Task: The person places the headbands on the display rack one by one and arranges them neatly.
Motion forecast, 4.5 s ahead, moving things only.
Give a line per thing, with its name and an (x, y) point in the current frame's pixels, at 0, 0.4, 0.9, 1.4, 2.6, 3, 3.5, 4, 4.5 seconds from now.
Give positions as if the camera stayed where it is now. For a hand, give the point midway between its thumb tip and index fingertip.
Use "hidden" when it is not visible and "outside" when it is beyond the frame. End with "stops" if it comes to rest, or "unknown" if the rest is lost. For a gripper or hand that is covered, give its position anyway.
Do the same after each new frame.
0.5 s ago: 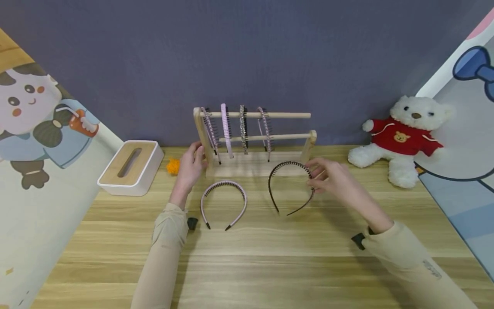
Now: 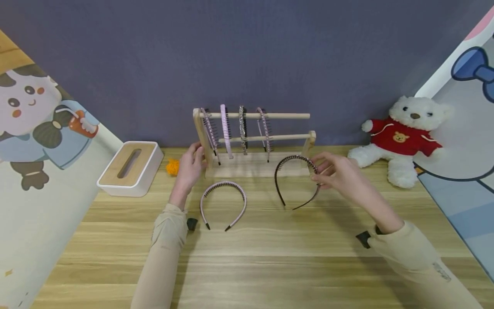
black headband with pink sequins: (297, 179) (305, 172) (312, 161) (317, 150) (318, 129) (311, 123) (302, 115) (289, 112) (279, 118)
right hand: (314, 171) (321, 165) (329, 159) (337, 148) (333, 131) (326, 125) (314, 118) (299, 114) (287, 119)

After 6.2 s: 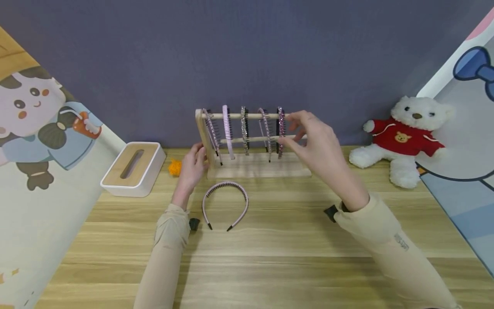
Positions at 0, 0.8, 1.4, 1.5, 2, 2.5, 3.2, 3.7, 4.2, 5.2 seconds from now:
light pink headband with black tips: (225, 204) (225, 204) (225, 204) (225, 204) (226, 204) (227, 203) (230, 199) (240, 197) (253, 196) (281, 194)
right hand: (284, 130) (246, 177) (241, 188) (241, 188) (241, 194) (244, 194) (246, 187) (257, 184) (271, 182) (299, 179)

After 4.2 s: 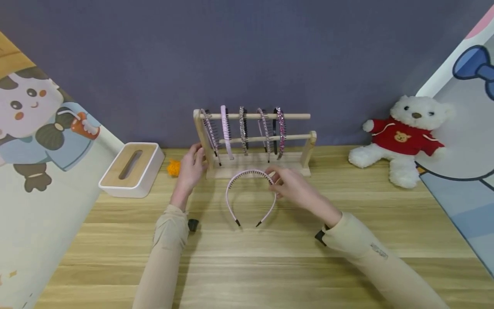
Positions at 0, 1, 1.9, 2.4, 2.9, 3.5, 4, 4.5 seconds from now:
light pink headband with black tips: (252, 197) (280, 194) (309, 182) (322, 167) (329, 151) (329, 128) (320, 119) (301, 115)
right hand: (270, 183) (298, 180) (330, 172) (345, 162) (350, 149) (347, 134) (336, 126) (316, 122)

